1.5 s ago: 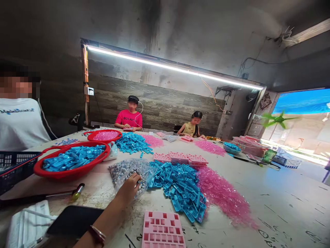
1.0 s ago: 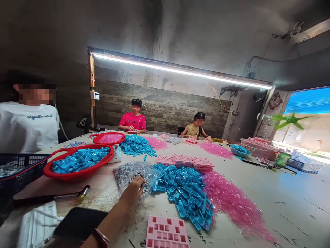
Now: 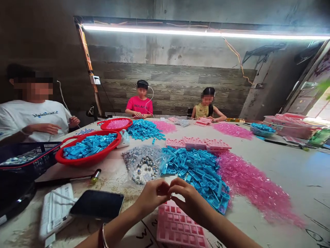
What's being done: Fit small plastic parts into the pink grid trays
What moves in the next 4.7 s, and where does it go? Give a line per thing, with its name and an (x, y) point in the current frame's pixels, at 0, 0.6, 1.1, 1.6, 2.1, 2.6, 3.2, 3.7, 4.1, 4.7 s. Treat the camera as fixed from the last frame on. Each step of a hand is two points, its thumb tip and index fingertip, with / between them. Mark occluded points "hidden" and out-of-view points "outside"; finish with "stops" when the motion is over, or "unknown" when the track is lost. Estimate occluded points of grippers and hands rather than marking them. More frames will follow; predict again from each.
pink grid tray: (179, 226) (185, 228) (170, 221) (182, 220) (182, 225) (183, 224) (183, 221) (182, 222) (179, 226) (180, 228)
small grey and blue key switch: hidden (181, 200) (178, 200) (175, 200) (173, 200) stops
left hand: (172, 199)/(171, 195) (174, 245)/(189, 226) (161, 202)/(165, 214) outside/(182, 199) outside/(174, 186) (171, 247)/(173, 186) (171, 243)/(174, 186) (171, 246)/(174, 187) (169, 243)/(174, 188) (168, 213)/(174, 198)
right hand: (172, 199)/(167, 198) (182, 204)/(177, 199) (189, 206)/(181, 205) (194, 210)/(188, 208) (177, 202)/(172, 201) (175, 205)/(169, 205) (244, 195)/(232, 185) (235, 183)/(232, 182) (182, 206)/(177, 207) (182, 208)/(177, 205)

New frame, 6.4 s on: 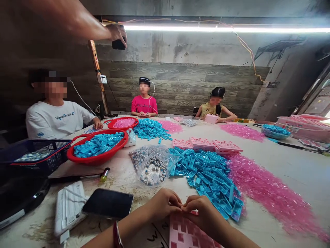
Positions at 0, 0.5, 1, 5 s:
left hand: (182, 213)/(183, 214) (183, 214)/(183, 215) (183, 214)/(183, 214) (165, 161)/(165, 159)
right hand: (182, 212)/(182, 220) (181, 211)/(184, 221) (181, 211)/(186, 224) (206, 219)/(197, 212)

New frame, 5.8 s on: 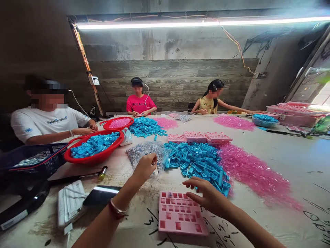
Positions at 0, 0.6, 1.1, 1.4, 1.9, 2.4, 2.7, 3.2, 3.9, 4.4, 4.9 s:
left hand: (155, 166)/(158, 164) (176, 200)/(177, 185) (169, 196)/(171, 194) (167, 196)/(170, 197) (167, 197)/(170, 196) (167, 197)/(170, 196) (167, 196)/(170, 196) (167, 197)/(170, 196) (169, 198)/(170, 196) (169, 198)/(171, 196) (172, 200)/(174, 195)
right hand: (187, 193)/(182, 185) (174, 200)/(171, 200) (177, 197)/(173, 196) (177, 197)/(172, 196) (177, 196)/(173, 197) (177, 195)/(174, 197) (176, 195)/(174, 198) (200, 168)/(198, 164) (229, 191)/(231, 192) (222, 181)/(217, 179) (188, 201)/(181, 196)

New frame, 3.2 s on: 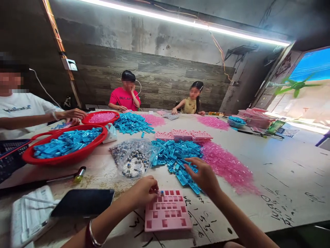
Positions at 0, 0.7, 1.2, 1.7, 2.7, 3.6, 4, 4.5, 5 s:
left hand: (154, 196)/(157, 195) (155, 196)/(156, 194) (156, 197)/(157, 194) (158, 198)/(160, 193) (159, 196)/(161, 194) (160, 195)/(160, 196) (161, 195)/(161, 196) (159, 198)/(161, 198) (157, 197)/(161, 195)
right hand: (186, 165)/(184, 161) (209, 184)/(210, 185) (204, 176)/(200, 174) (174, 197)/(167, 193) (163, 194)/(160, 196) (160, 193)/(163, 200) (161, 194)/(164, 203) (161, 193)/(164, 204) (163, 191)/(161, 192)

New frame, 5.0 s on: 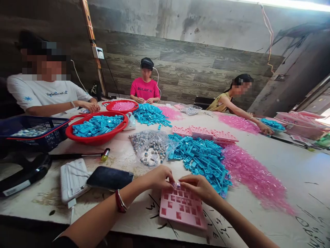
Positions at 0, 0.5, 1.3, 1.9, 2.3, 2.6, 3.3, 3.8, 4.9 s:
pink grid tray: (182, 207) (183, 215) (181, 206) stops
small grey and blue key switch: hidden hidden hidden hidden (180, 181) (182, 185) (180, 187) (178, 187) (182, 189)
left hand: (172, 189)/(176, 188) (181, 197)/(183, 189) (146, 153)/(151, 154) (149, 156)/(156, 154) (181, 184)/(185, 168) (185, 189)/(184, 175) (175, 189)/(177, 187) stops
right hand: (180, 185)/(177, 185) (182, 195)/(184, 200) (180, 191)/(172, 184) (188, 181)/(183, 176) (186, 183)/(182, 180) (183, 187)/(179, 187) (187, 190)/(181, 188) (186, 191)/(179, 191) (233, 185)/(226, 179)

